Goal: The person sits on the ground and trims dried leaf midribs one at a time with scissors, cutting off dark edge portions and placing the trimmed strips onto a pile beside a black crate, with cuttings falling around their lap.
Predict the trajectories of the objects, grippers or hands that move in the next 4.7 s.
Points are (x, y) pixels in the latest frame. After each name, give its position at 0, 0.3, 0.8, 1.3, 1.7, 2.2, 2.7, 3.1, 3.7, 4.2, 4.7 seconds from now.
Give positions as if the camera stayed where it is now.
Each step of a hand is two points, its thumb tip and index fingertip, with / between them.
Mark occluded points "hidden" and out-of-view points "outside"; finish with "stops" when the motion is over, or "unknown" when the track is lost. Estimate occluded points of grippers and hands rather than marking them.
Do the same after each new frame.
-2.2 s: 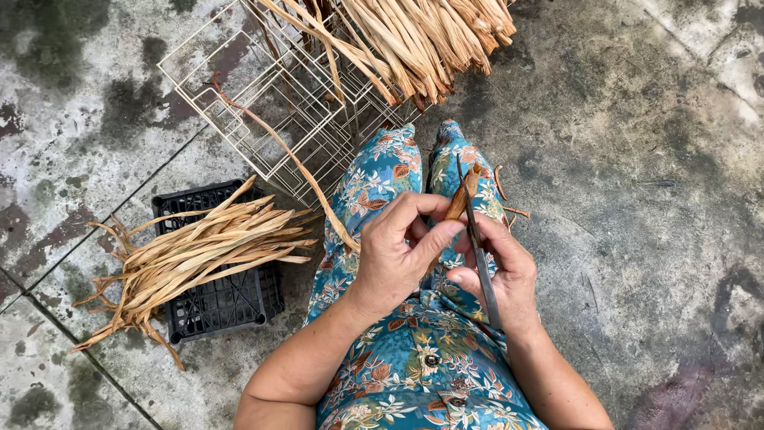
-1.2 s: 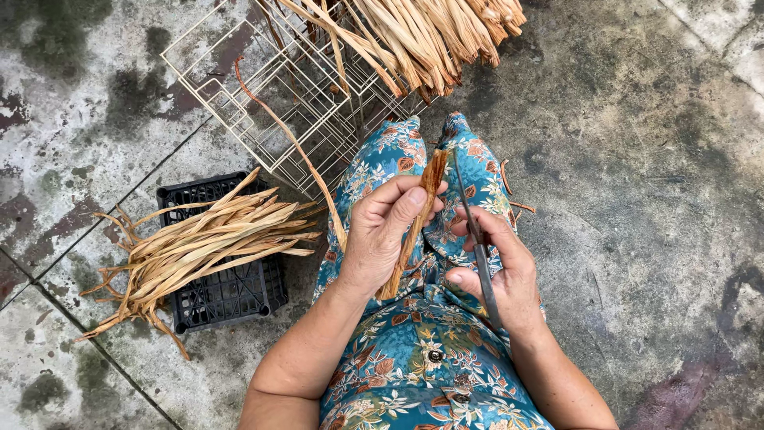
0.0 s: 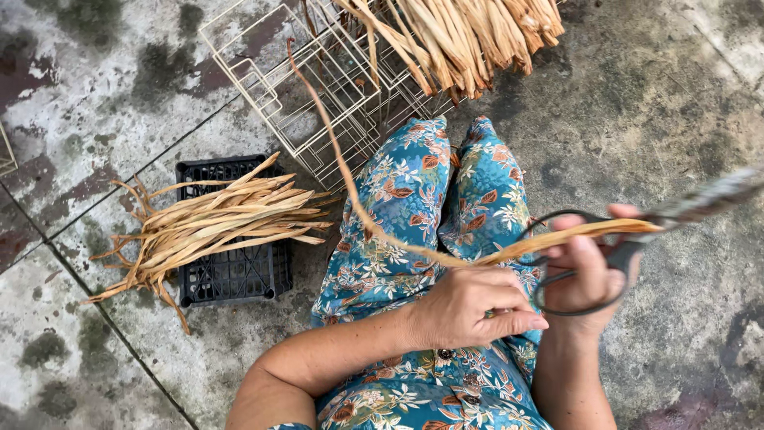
black-handled scissors: (639, 233) (709, 277) (606, 278) (549, 255) (599, 243) (628, 231) (579, 212) (542, 199) (500, 201) (482, 202) (490, 208)
dried leaf strip with reddish tip: (436, 256) (480, 266) (368, 268) (431, 285) (417, 275) (375, 247) (235, 235) (128, 225) hidden hidden hidden
dried leaf strip with bent tip: hidden hidden hidden hidden hidden hidden hidden hidden (360, 26) outside (429, 147)
left hand: (536, 331)/(527, 317) (437, 201)/(462, 205) (357, 154)/(380, 147) (465, 228)/(472, 216) (435, 202)/(428, 165) (476, 239)/(488, 218) unknown
right hand: (579, 243)/(613, 216) (680, 282)/(699, 257) (579, 293)/(599, 252) (522, 282)/(540, 232) (571, 255)/(578, 228) (623, 253)/(617, 221) (584, 226)/(572, 208) (534, 204)/(529, 190) (486, 210)/(487, 194) (468, 209)/(468, 193) (467, 226)/(481, 187)

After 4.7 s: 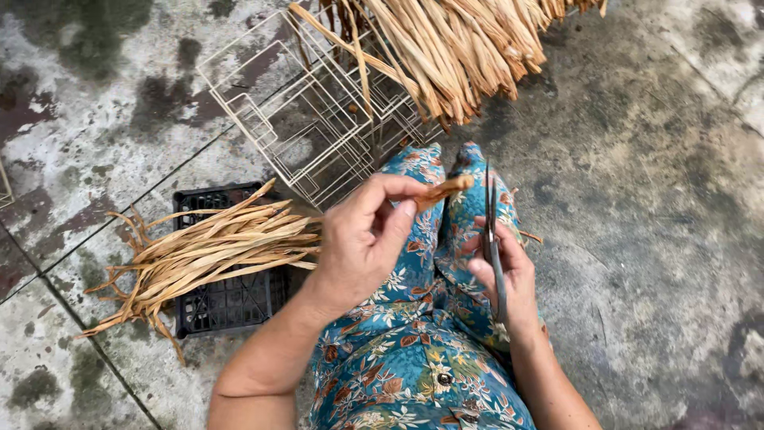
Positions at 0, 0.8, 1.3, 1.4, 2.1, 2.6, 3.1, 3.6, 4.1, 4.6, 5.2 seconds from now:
black-handled scissors: (492, 242) (512, 233) (519, 247) (529, 248) (712, 268) (671, 239) (554, 262) (554, 252) (550, 252) (569, 233) (585, 223)
dried leaf strip with bent tip: (430, 197) (381, 249) (397, 255) (396, 257) (514, 261) (449, 242) (454, 261) (450, 262) (452, 268) (415, 244) (208, 189)
left hand: (411, 198)/(418, 184) (481, 208)/(485, 205) (507, 224)/(501, 224) (511, 227)/(504, 225) (446, 216)/(472, 225) (364, 168)/(386, 147) (453, 228)/(469, 210) (457, 238)/(473, 218) (455, 253)/(472, 234) (485, 260)/(486, 230) (189, 212)/(187, 198)
right hand: (470, 261)/(482, 220) (472, 269)/(510, 208) (485, 275)/(515, 223) (492, 273)/(519, 226) (656, 277)/(683, 247) (637, 247)/(667, 221) (531, 291)/(543, 232) (529, 284)/(538, 231) (533, 275)/(534, 234) (556, 249)/(551, 225) (577, 233)/(568, 221)

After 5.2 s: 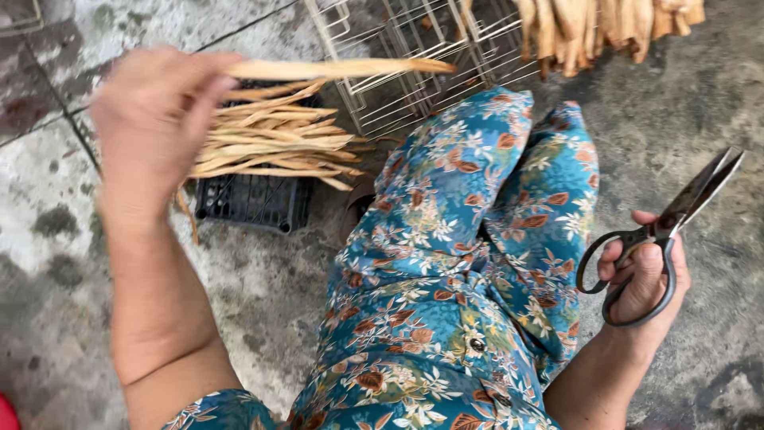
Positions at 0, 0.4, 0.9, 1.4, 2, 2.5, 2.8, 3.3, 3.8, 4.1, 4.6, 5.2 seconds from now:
black-handled scissors: (659, 233) (618, 200) (566, 185) (572, 181) (568, 180) (565, 180) (564, 177) (676, 206) (685, 214) (678, 223) (608, 282) (674, 266)
dried leaf strip with bent tip: (257, 69) (185, 132) hidden hidden hidden hidden hidden hidden hidden hidden hidden hidden
split dried leaf strip: outside outside outside outside outside outside (490, 31) (491, 155) (489, 199) (478, 198) (473, 192) (475, 218)
left hand: (230, 92)/(231, 73) (207, 134)/(192, 101) outside outside (494, 7)/(498, 1) outside unknown
right hand: (647, 242)/(637, 224) (609, 209)/(598, 193) (555, 190)/(551, 171) (563, 192)/(554, 170) (558, 190)/(551, 168) (555, 188)/(551, 166) (552, 186)/(549, 165) (603, 226)/(651, 178) (596, 224)/(662, 188) (599, 245)/(654, 199) (564, 311)/(600, 241) (594, 276)/(648, 244)

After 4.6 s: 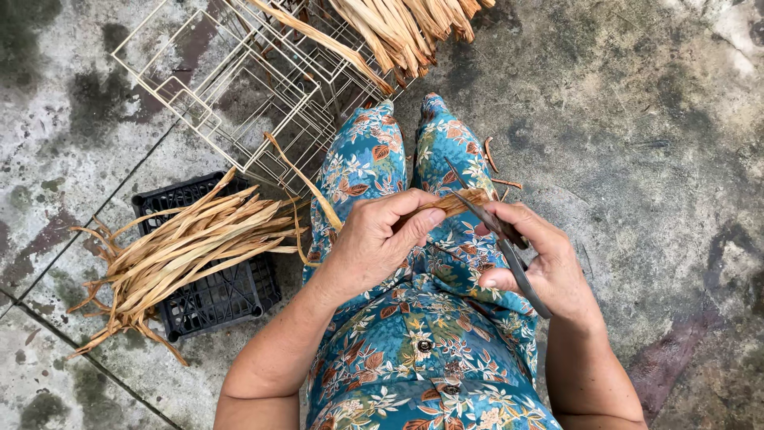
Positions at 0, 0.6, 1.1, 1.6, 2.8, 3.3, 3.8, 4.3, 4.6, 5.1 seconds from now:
black-handled scissors: (505, 245) (547, 206) (621, 213) (540, 274) (489, 235) (502, 228) (502, 205) (514, 189) (498, 198) (508, 176)
split dried leaf strip: (340, 229) (366, 246) (416, 218) (366, 219) (412, 259) (418, 262) (393, 252) (388, 248) (389, 252) (167, 209)
left hand: (438, 217)/(444, 206) (472, 234)/(469, 231) (426, 221)/(449, 208) (246, 118)/(270, 98) (438, 202)/(448, 224) (439, 228)/(445, 242) (341, 194)/(358, 202) (429, 224)/(398, 160) (435, 277)/(441, 223) (165, 230)/(167, 222)
right hand: (480, 288)/(486, 212) (493, 245)/(523, 196) (565, 233)/(600, 198) (524, 299)/(513, 261) (483, 267)/(467, 233) (493, 257)/(480, 215) (492, 229)/(482, 206) (505, 208)/(495, 186) (482, 211)/(481, 193) (492, 194)/(491, 179)

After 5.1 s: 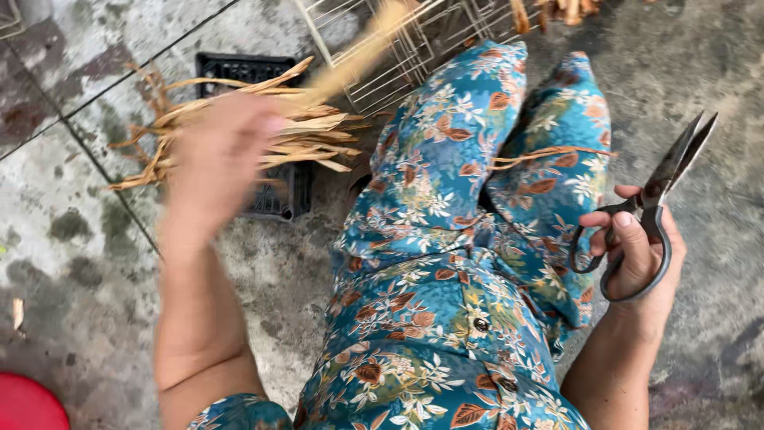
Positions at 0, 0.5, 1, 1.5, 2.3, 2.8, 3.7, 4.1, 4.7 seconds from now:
black-handled scissors: (647, 201) (590, 169) (606, 131) (623, 133) (693, 179) (708, 215) (601, 240) (544, 228) (546, 232)
split dried leaf strip: (292, 105) (148, 124) hidden hidden hidden hidden hidden hidden hidden
long thick dried leaf strip: (519, 16) (519, 16) (519, 16) outside (381, 168) (391, 191) (395, 192) (392, 199) (395, 205)
left hand: (277, 126)/(281, 118) (194, 124)/(175, 92) outside outside (519, 173)/(530, 165) (551, 229)/(566, 209) (534, 183)/(541, 165) (527, 176)/(536, 158) (549, 189)/(546, 173)
right hand: (619, 212)/(620, 194) (565, 181)/(570, 157) (571, 128)/(602, 105) (588, 142)/(607, 119) (609, 201)/(667, 149) (597, 230)/(666, 182) (544, 240)/(610, 177) (489, 252)/(557, 191) (501, 250)/(541, 202)

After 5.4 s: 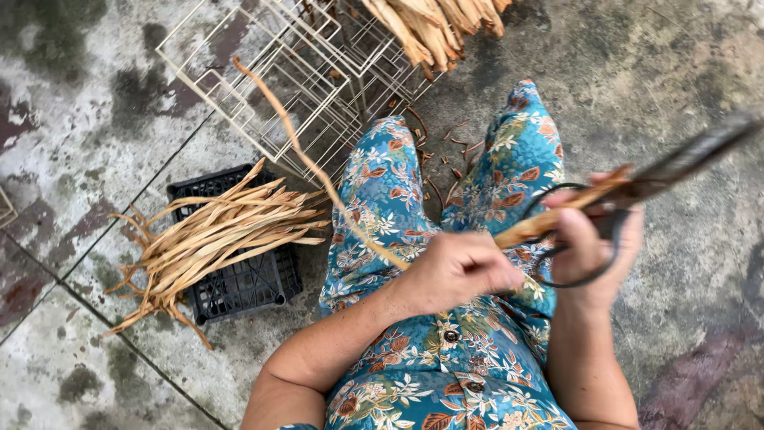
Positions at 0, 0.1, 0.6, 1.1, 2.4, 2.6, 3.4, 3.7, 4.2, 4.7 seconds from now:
black-handled scissors: (621, 201) (670, 205) (734, 281) (569, 245) (638, 182) (617, 177) (512, 144) (491, 151) stops
long thick dried leaf strip: (400, 263) (443, 260) (468, 239) (394, 280) (322, 174) (92, 187) hidden hidden hidden hidden
dried leaf strip: hidden hidden hidden hidden hidden hidden hidden (383, 16) outside outside
left hand: (510, 280)/(506, 277) (512, 297)/(508, 282) (275, 128)/(291, 119) (408, 179)/(427, 169) (317, 199)/(321, 184) (89, 237)/(88, 216) (285, 100)/(280, 88) (401, 34)/(418, 18) outside (224, 139)/(143, 80)
right hand: (565, 212)/(599, 177) (616, 213)/(653, 174) (736, 252)/(730, 240) (538, 255)/(549, 192) (614, 197)/(608, 181) (607, 183)/(598, 173) (500, 154)/(496, 140) (479, 166)/(475, 149) stops

